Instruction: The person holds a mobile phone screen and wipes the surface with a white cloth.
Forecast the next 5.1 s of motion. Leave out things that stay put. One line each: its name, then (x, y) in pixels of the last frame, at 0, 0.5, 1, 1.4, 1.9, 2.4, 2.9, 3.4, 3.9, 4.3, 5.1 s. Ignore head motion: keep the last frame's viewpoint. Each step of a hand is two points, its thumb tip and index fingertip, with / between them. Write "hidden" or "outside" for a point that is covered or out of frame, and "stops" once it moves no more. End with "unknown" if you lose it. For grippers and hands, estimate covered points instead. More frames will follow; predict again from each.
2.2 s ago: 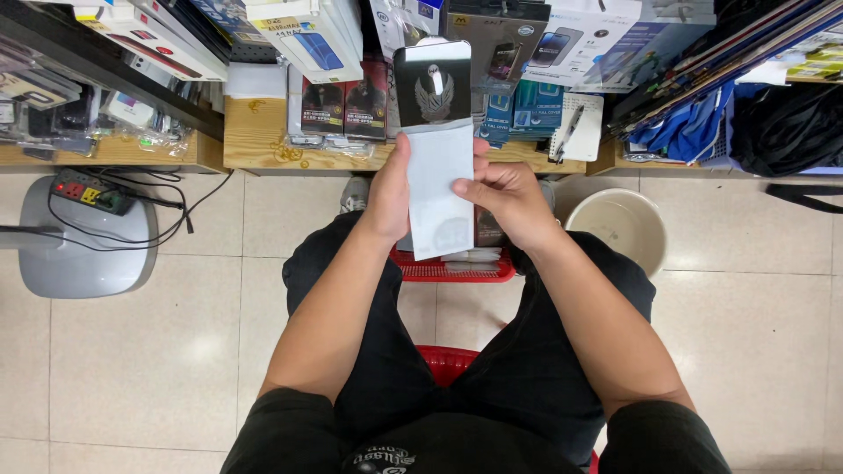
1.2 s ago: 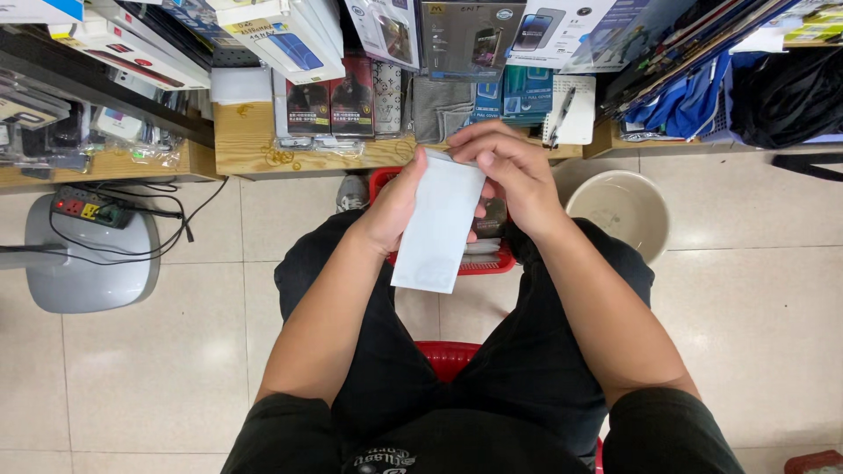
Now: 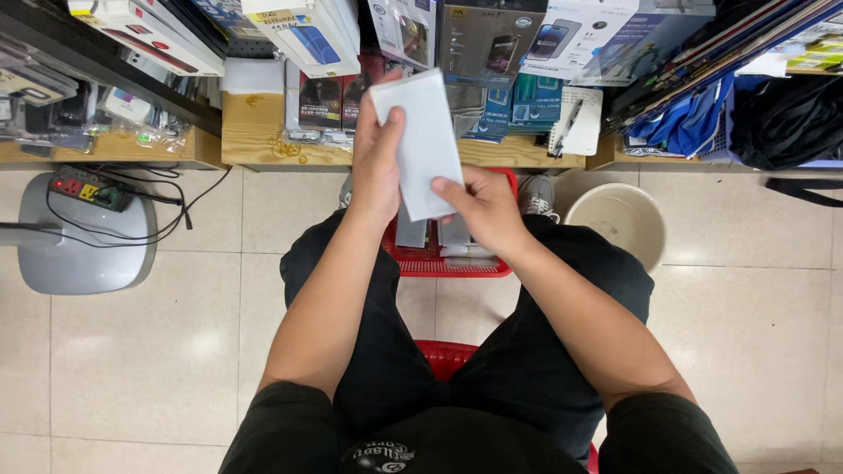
white paper sleeve: (419, 145) (401, 134) (440, 132) (458, 145) (466, 158) (446, 161) (416, 205) stops
white paper sleeve: (453, 224) (453, 224) (453, 224) (453, 224) (453, 224) (453, 224) (453, 224) (453, 224) (449, 207) (450, 213) (436, 141)
left hand: (401, 112)/(399, 79) (424, 144)/(432, 83) (412, 128)/(396, 99) (439, 143)/(421, 132) (442, 156)/(428, 148) (432, 151)/(424, 146) (411, 132)/(399, 111) (416, 135)/(410, 122) (427, 135)/(422, 123) (434, 139)/(430, 127) (385, 123)/(421, 105)
right hand: (435, 184)/(427, 188) (442, 177)/(429, 158) (483, 159)/(489, 169) (490, 146)/(504, 148) (507, 144)/(498, 126) (472, 171)/(473, 138) (426, 214)/(431, 215) (422, 234)/(433, 229) (446, 241)/(466, 223) (455, 243)/(462, 243) (472, 163)/(465, 167)

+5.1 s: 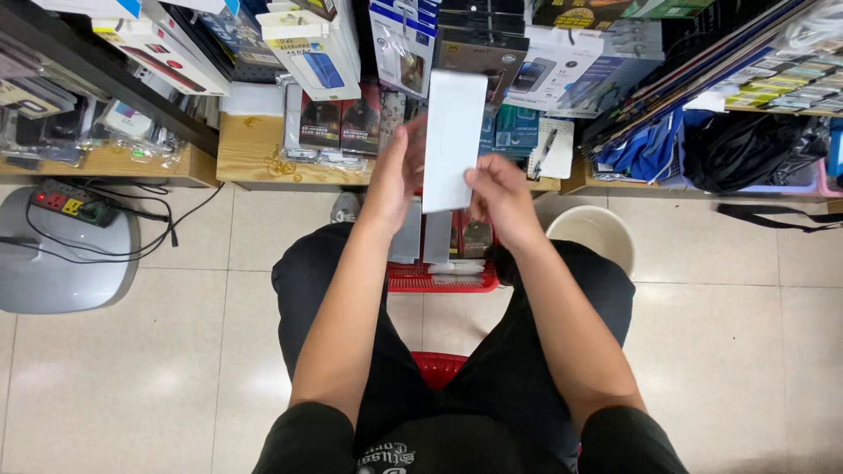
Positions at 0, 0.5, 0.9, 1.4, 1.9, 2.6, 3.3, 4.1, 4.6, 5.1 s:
white paper sleeve: (453, 141) (450, 161) (436, 168) (418, 164) (428, 164) (501, 193) (521, 193) (544, 229) (515, 217) (480, 181)
black screen protector with eagle logo: hidden hidden hidden (424, 105) (424, 100) (490, 146) (505, 151) (608, 147) (498, 213) (467, 206)
left hand: (401, 129)/(430, 118) (374, 134)/(457, 140) (374, 144)/(458, 149) (384, 150)/(468, 159) (388, 150)/(470, 159) (450, 169)/(512, 194) (465, 176)/(524, 205) (490, 218)/(542, 265) (464, 179)/(535, 214) (431, 170)/(501, 187)
right hand: (471, 172)/(464, 176) (430, 221)/(428, 221) (425, 230)/(422, 223) (429, 229)/(427, 225) (434, 223)/(429, 224) (520, 174)/(519, 177) (537, 166)/(524, 154) (696, 119)/(660, 84) (560, 159)/(516, 139) (525, 144)/(527, 137)

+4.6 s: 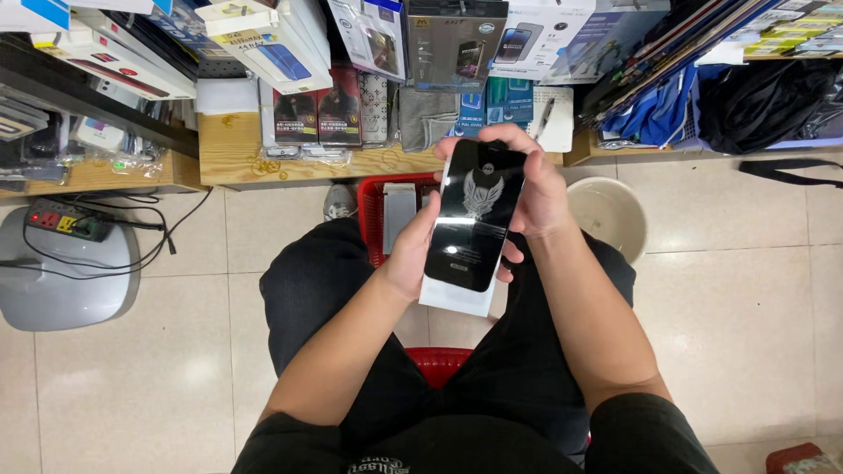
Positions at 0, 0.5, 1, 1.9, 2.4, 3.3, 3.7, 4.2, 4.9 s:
white paper sleeve: (464, 250) (435, 210) (403, 175) (418, 213) (428, 205) (360, 176) (427, 207) (426, 202) (383, 187)
black screen protector with eagle logo: (476, 215) (438, 211) (424, 187) (421, 214) (439, 205) (366, 175) (438, 206) (443, 202) (392, 184)
left hand: (434, 180)/(516, 212) (393, 176)/(475, 186) (425, 195)/(414, 151) (383, 174)/(451, 181) (405, 171)/(471, 172) (315, 154)/(392, 141) (409, 190)/(452, 164) (417, 193)/(450, 146) (344, 164)/(417, 152)
right hand: (541, 147)/(490, 127) (506, 128)/(507, 119) (500, 126)/(493, 148) (485, 135)/(482, 153) (471, 200)/(452, 128) (412, 308)/(380, 247) (453, 215)/(461, 131) (435, 250)/(425, 172) (399, 316)/(362, 254)

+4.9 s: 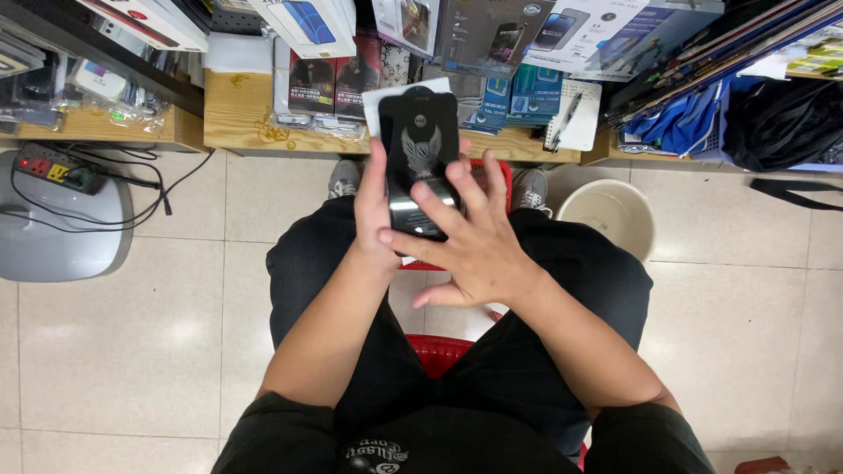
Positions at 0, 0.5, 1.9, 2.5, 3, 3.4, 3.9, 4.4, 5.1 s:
white paper sleeve: (414, 171) (428, 181) (422, 183) (446, 204) (451, 204) (426, 187) (383, 163) (439, 194) (446, 181)
black screen protector with eagle logo: (423, 169) (433, 182) (420, 174) (447, 194) (451, 195) (424, 180) (382, 157) (445, 193) (462, 177)
left hand: (375, 142)/(454, 137) (392, 149)/(465, 146) (385, 134)/(460, 142) (428, 149)/(466, 143) (426, 152)/(468, 141) (393, 138)/(458, 128) (327, 120)/(384, 86) (416, 158)/(448, 114) (466, 173)/(467, 109)
right hand: (417, 308)/(384, 239) (458, 237)/(458, 151) (480, 253)/(468, 162) (490, 231)/(488, 130) (506, 220)/(496, 129) (478, 255)/(454, 166) (475, 303)/(432, 226) (479, 229)/(471, 145) (485, 187)/(500, 145)

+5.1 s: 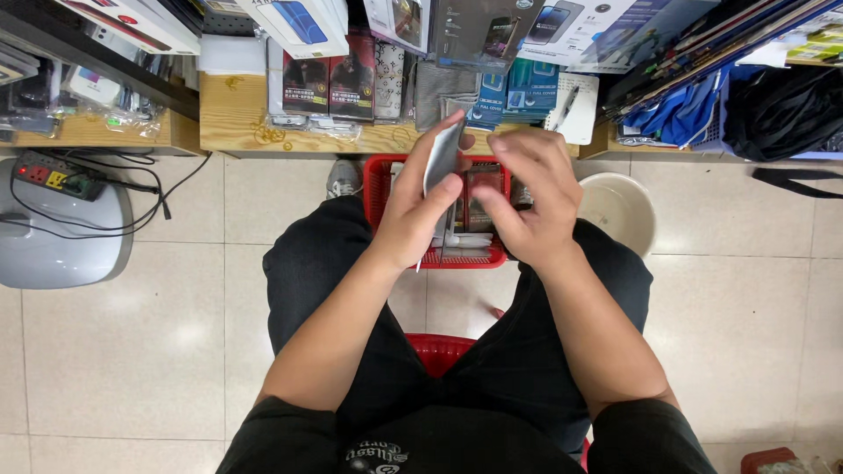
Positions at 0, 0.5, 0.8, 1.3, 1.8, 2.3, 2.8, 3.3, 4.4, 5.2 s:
white paper sleeve: (437, 182) (432, 193) (428, 195) (427, 196) (391, 178) (386, 170) (396, 171) (421, 171) (392, 165) (422, 176)
black screen protector with eagle logo: (453, 178) (446, 158) (445, 176) (442, 205) (404, 171) (388, 169) (417, 162) (451, 161) (446, 181) (491, 145)
left hand: (457, 174)/(457, 108) (443, 152)/(457, 108) (428, 140)/(449, 114) (435, 139)/(448, 111) (356, 121)/(394, 115) (334, 110)/(397, 109) (365, 133)/(395, 98) (408, 157)/(403, 96) (369, 126)/(374, 112) (404, 140)/(427, 146)
right hand: (476, 187)/(490, 144) (466, 209)/(449, 149) (445, 218)/(435, 162) (431, 248)/(423, 191) (416, 288)/(407, 249) (425, 266)/(413, 238) (424, 224)/(457, 136) (429, 203)/(479, 116) (484, 149)/(453, 146) (539, 128)/(488, 101)

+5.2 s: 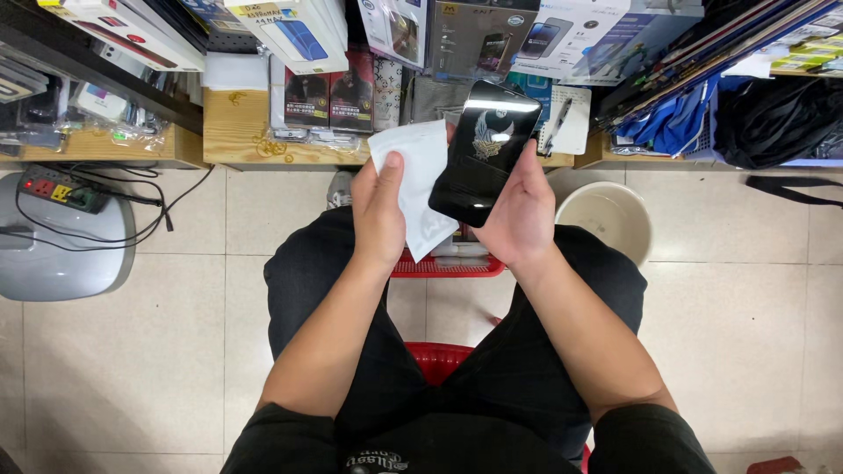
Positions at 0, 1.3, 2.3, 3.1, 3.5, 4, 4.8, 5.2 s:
white paper sleeve: (416, 184) (456, 196) (471, 243) (477, 237) (478, 236) (466, 212) (452, 208) (452, 199)
black screen protector with eagle logo: (483, 154) (582, 134) (552, 152) (554, 142) (534, 146) (510, 170) hidden hidden
left hand: (398, 150)/(422, 156) (462, 190)/(459, 186) (487, 217)/(473, 232) (481, 201)/(478, 199) (468, 191)/(468, 187) (463, 188)/(461, 179) (443, 171)/(438, 151) (461, 181)/(449, 164)
right hand: (529, 138)/(479, 113) (646, 126)/(566, 101) (606, 145)/(517, 115) (607, 132)/(541, 94) (579, 146)/(520, 105) (589, 188)/(572, 113) (471, 189)/(471, 166) (471, 182)/(475, 148)

